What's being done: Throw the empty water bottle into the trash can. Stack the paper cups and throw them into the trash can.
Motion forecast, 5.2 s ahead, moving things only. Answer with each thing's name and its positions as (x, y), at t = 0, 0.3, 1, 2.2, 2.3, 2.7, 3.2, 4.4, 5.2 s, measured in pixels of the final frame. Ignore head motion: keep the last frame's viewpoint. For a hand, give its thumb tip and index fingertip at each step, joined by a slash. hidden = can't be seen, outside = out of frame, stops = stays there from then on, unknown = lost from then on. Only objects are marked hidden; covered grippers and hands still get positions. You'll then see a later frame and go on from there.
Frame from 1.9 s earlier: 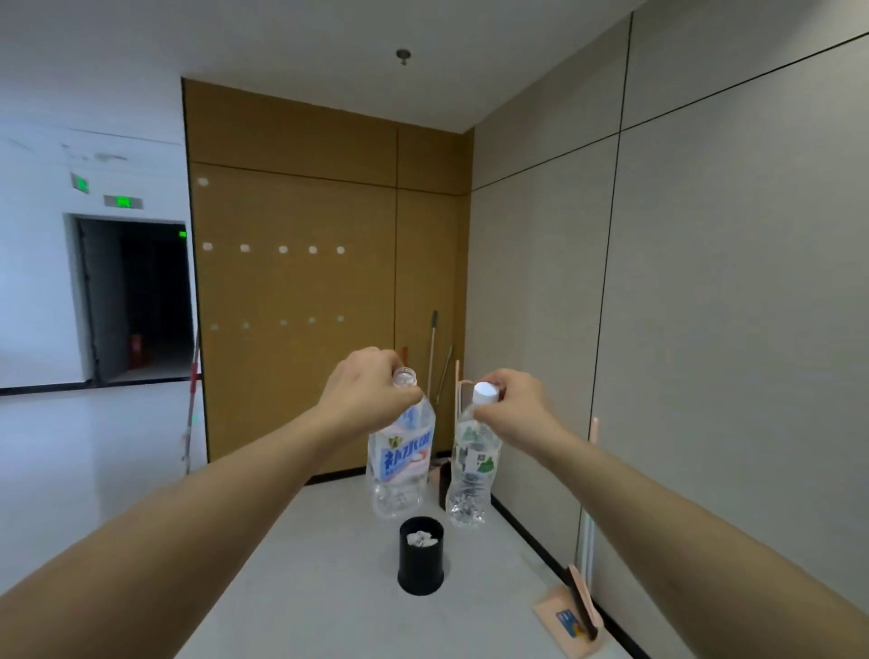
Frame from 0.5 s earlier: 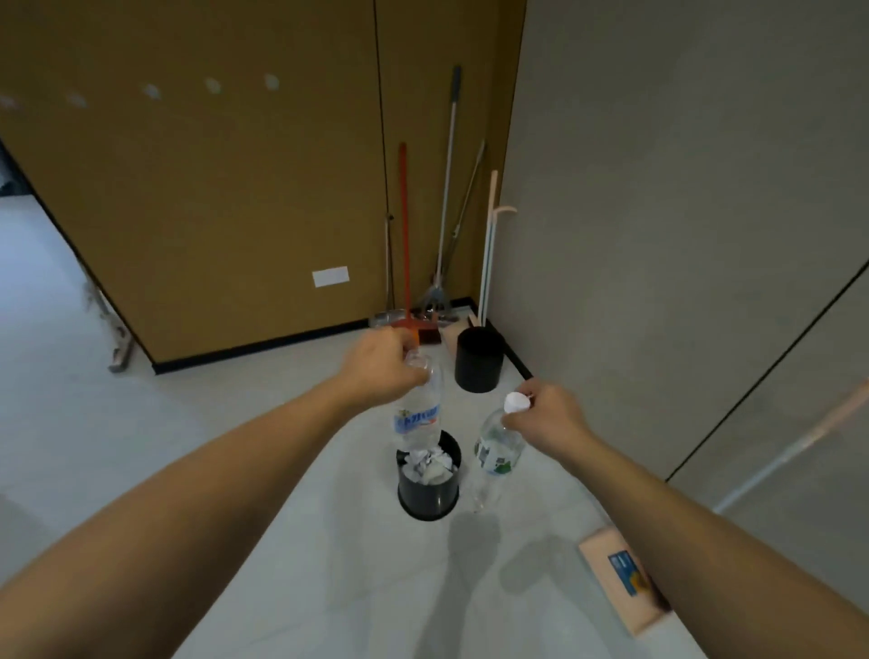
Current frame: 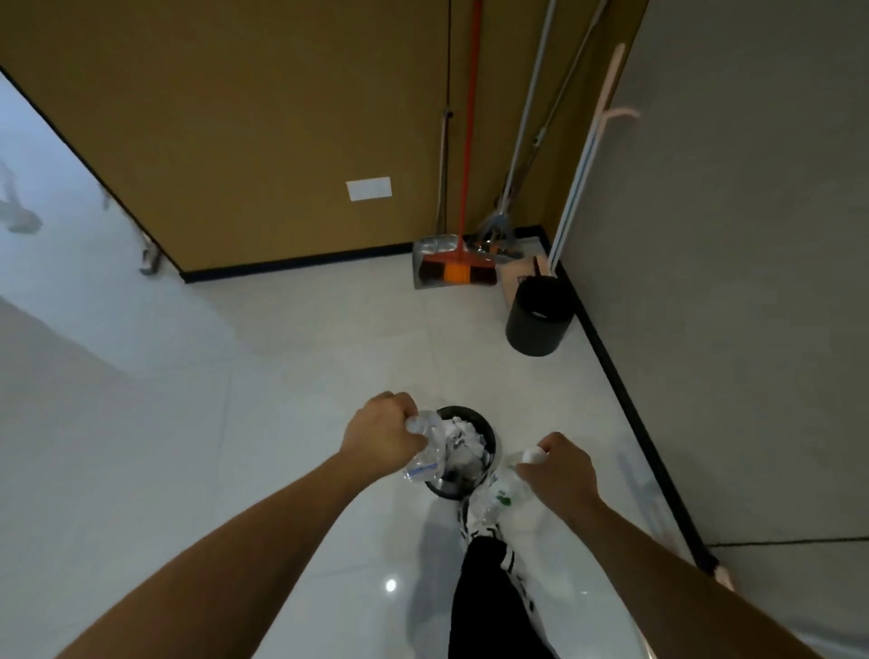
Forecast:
clear bottle with blue label: (425, 447) (447, 404) (450, 407) hidden hidden hidden hidden hidden hidden
white-capped bottle with green label: (505, 486) (487, 425) (465, 400) hidden hidden hidden hidden hidden hidden
left hand: (421, 437)/(416, 421) (437, 417)/(433, 405) (428, 419)/(410, 408) unknown
right hand: (514, 466)/(536, 456) (499, 421)/(507, 419) (460, 426)/(464, 421) unknown

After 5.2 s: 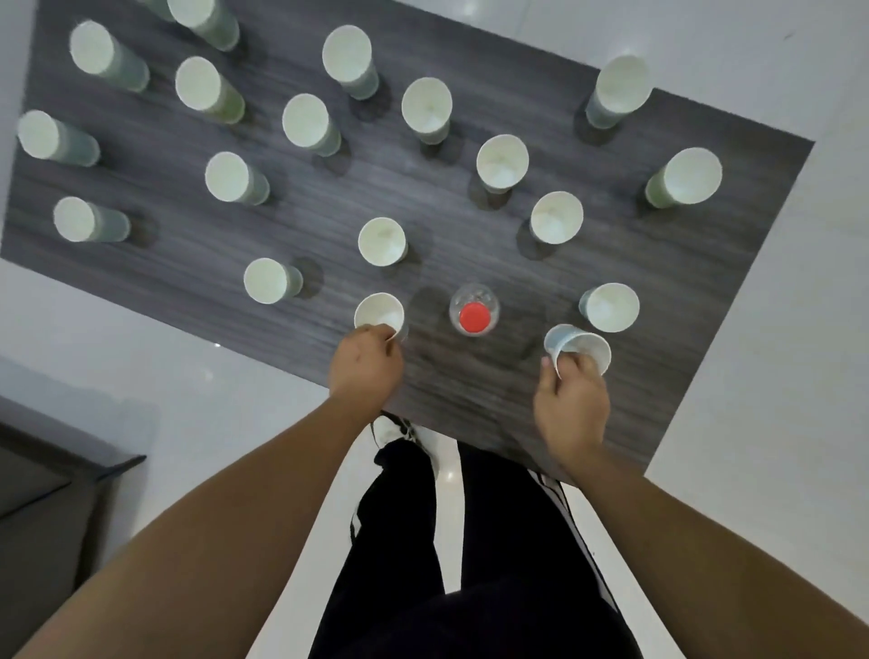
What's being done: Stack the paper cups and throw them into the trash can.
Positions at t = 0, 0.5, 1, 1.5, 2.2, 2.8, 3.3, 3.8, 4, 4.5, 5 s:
blue-patterned paper cup: (578, 351) (596, 321) (565, 221) (546, 171) (478, 198) (219, 153) (185, 145) (195, 91) (67, 28) outside outside
paper cup: (379, 317) (366, 283) (360, 251) (366, 237) (314, 269) (272, 292) (7, 207) (55, 199) outside (77, 162) (89, 125)
green-patterned paper cup: (383, 242) (383, 242) (383, 242) (383, 242) (344, 262) hidden hidden hidden hidden hidden hidden
green-patterned paper cup: (208, 90) (208, 90) (208, 90) (208, 90) (208, 90) (208, 90) (208, 90) (109, 56) (63, 41) hidden hidden
left hand: (388, 341)/(390, 348) (380, 310)/(386, 317) (378, 269)/(378, 274) (385, 253)/(379, 254) (339, 273)/(343, 296) (284, 298)/(279, 298) (23, 210)/(27, 222) (65, 200)/(72, 211) outside (89, 173)/(79, 169) (104, 143)/(93, 139)
right hand: (553, 361)/(555, 366) (564, 339)/(576, 337) (550, 245)/(555, 241) (518, 191)/(528, 191) (469, 228)/(480, 230) (217, 183)/(221, 179) (179, 171)/(184, 166) (169, 113)/(195, 116) (45, 59)/(67, 57) (54, 13)/(72, 12) outside

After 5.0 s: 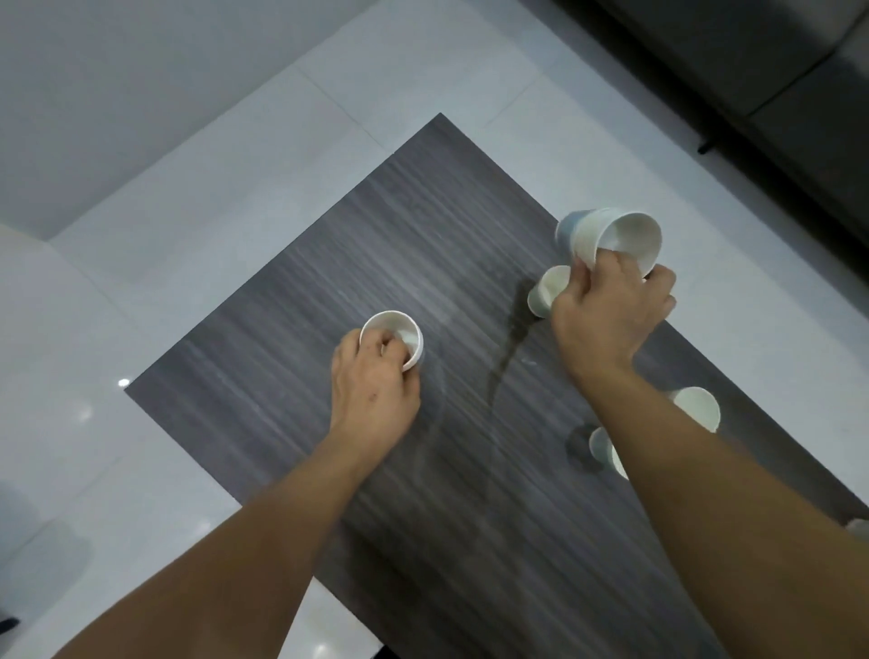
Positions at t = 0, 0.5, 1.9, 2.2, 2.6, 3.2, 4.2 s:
blue-patterned paper cup: (621, 240) (582, 330) hidden hidden hidden hidden hidden
paper cup: (392, 340) (461, 379) (615, 472) (679, 489) (833, 550) outside outside
paper cup: (607, 450) (607, 450) (720, 429) (741, 510) outside outside hidden
left hand: (406, 372)/(394, 360) (463, 417)/(456, 351) (603, 507)/(604, 441) (662, 525)/(669, 458) (808, 580)/(825, 516) outside outside
right hand: (586, 265)/(593, 273) (561, 343)/(561, 349) (708, 454)/(698, 455) (730, 523)/(736, 520) outside outside outside

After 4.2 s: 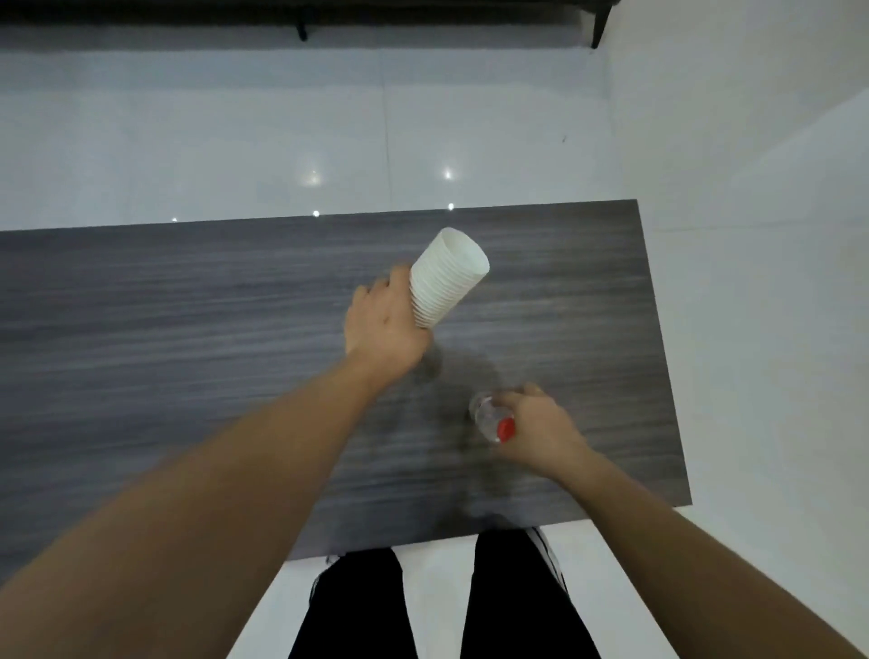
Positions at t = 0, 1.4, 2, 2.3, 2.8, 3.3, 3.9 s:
red-capped water bottle: (492, 419) hidden hidden outside outside outside outside
paper cup: (441, 281) hidden hidden hidden outside outside outside

